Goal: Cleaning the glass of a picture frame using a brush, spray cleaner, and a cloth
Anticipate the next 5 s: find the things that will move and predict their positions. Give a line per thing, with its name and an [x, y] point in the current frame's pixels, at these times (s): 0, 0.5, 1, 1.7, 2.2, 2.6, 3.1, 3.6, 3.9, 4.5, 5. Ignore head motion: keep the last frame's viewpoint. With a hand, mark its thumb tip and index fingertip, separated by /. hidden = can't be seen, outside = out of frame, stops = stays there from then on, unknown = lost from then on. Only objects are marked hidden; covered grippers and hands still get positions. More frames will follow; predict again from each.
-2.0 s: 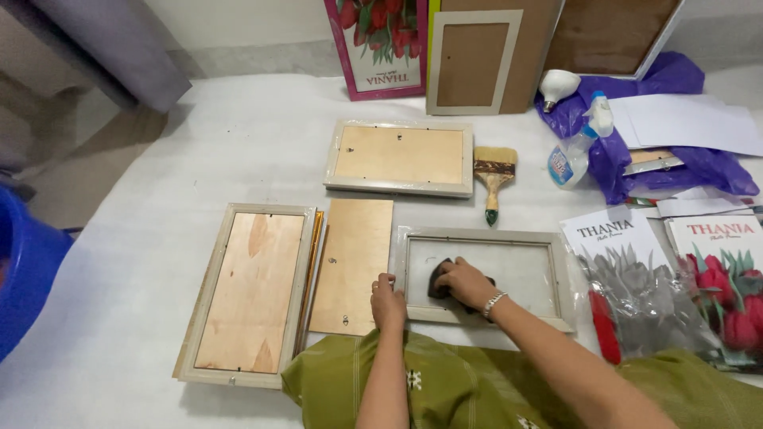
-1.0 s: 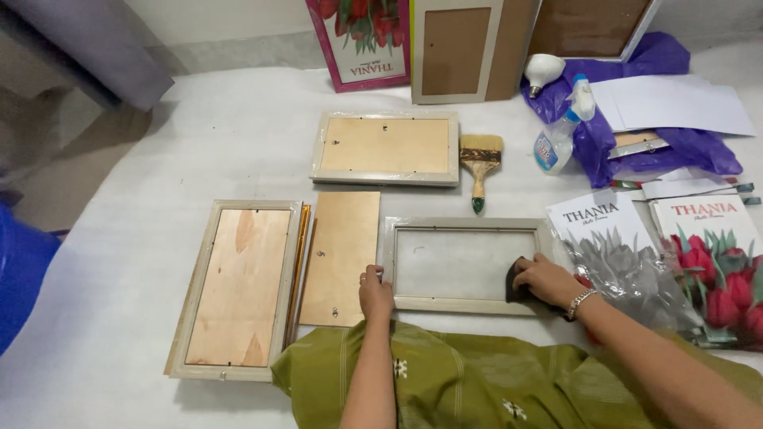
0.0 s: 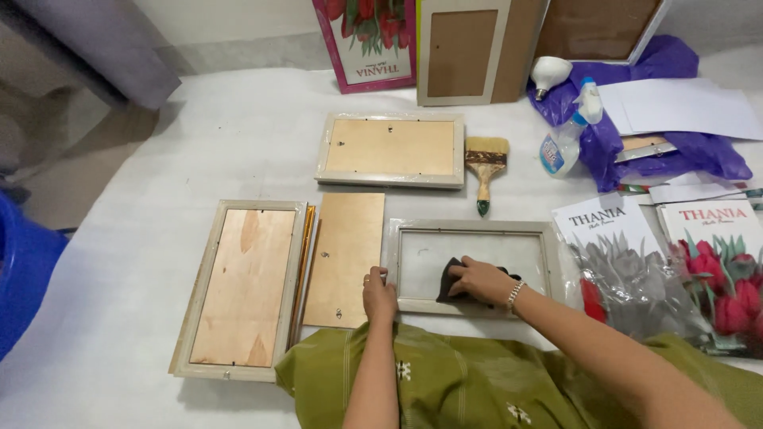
dark cleaning cloth: [458, 281] [449, 272] [549, 278] [417, 270] [531, 266] [425, 256] [493, 253] [456, 251] [407, 246] [527, 258] [413, 256]
right hand: [461, 283]/[458, 294] [450, 277]/[444, 286] [546, 284]/[549, 292] [421, 278]/[410, 282] [539, 268]/[526, 273] [429, 260]/[417, 261] [510, 262]/[487, 254] [459, 261]/[444, 247] [415, 250]/[398, 238] [534, 254]/[525, 234] [414, 263]/[408, 243]

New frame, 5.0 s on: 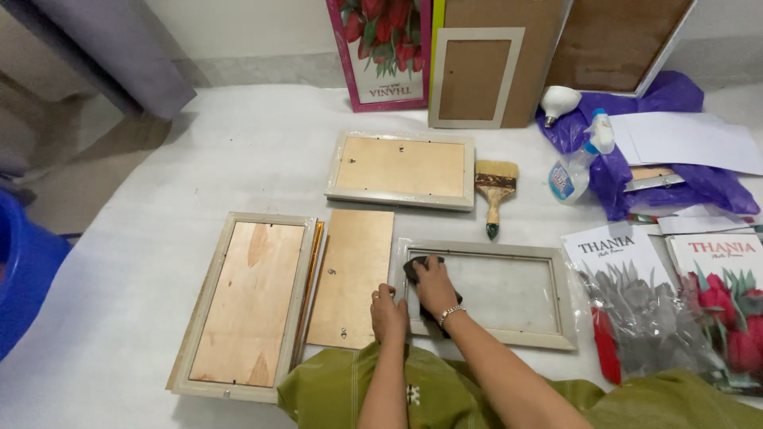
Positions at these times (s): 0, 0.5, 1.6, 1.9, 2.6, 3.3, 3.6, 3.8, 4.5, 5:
dark cleaning cloth: [421, 278] [542, 307] [542, 320] [457, 305] [545, 318] [423, 300] [480, 307] [545, 314] [423, 300] [488, 312]
right hand: [422, 285]/[416, 264] [547, 298]/[539, 284] [547, 312]/[536, 301] [459, 304]/[449, 293] [558, 313]/[541, 311] [426, 300]/[413, 303] [484, 303]/[474, 312] [550, 311]/[542, 320] [420, 303]/[416, 311] [496, 315]/[484, 319]

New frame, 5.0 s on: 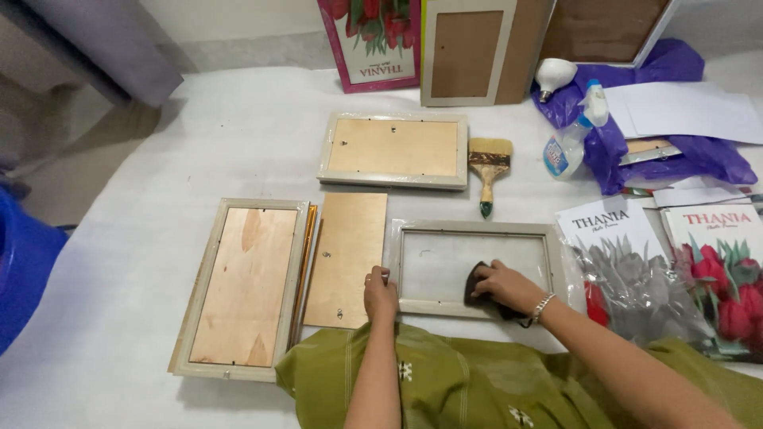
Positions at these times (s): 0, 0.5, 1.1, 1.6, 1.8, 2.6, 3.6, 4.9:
dark cleaning cloth: [482, 290] [533, 285] [442, 274] [512, 275] [443, 267] [515, 267] [523, 273] [487, 275]
right hand: [489, 292]/[478, 296] [539, 290]/[524, 286] [449, 279]/[434, 277] [517, 273]/[504, 270] [447, 271]/[433, 267] [516, 265]/[502, 258] [526, 258]/[525, 243] [496, 254]/[501, 246]

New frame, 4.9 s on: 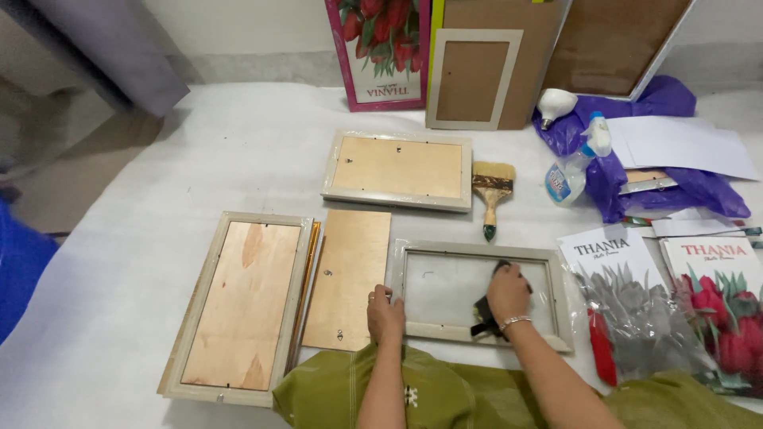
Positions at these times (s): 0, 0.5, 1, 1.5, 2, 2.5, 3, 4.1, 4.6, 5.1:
dark cleaning cloth: [492, 300] [439, 296] [496, 306] [451, 307] [501, 319] [462, 311] [505, 324] [470, 313] [460, 311] [537, 340]
right hand: [502, 279]/[506, 271] [444, 288]/[431, 275] [499, 292]/[499, 281] [456, 300]/[444, 291] [502, 306]/[495, 293] [466, 307]/[454, 298] [503, 314]/[494, 307] [475, 311]/[465, 314] [464, 307]/[453, 312] [542, 322]/[530, 315]

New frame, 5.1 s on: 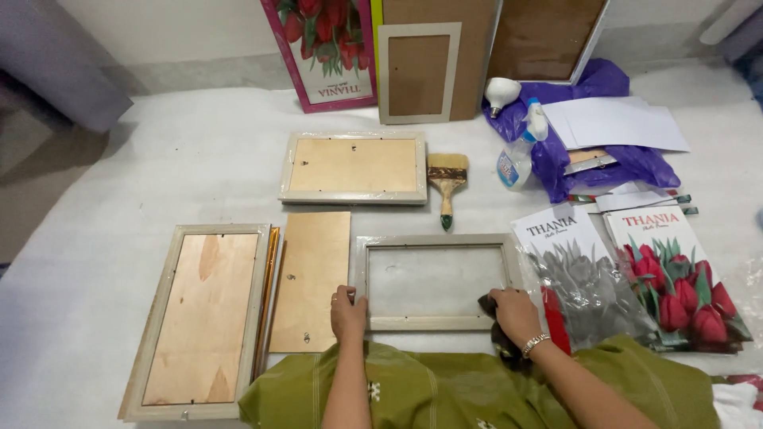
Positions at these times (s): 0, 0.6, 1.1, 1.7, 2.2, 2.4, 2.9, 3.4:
dark cleaning cloth: [498, 322] [493, 302] [472, 274] [460, 298] [439, 313] [434, 298] [412, 312] [402, 272]
right hand: [502, 305]/[491, 299] [494, 288]/[486, 271] [471, 259]/[464, 244] [462, 294]/[447, 286] [442, 312]/[425, 305] [438, 297]/[421, 290] [414, 312]/[398, 309] [402, 269]/[388, 261]

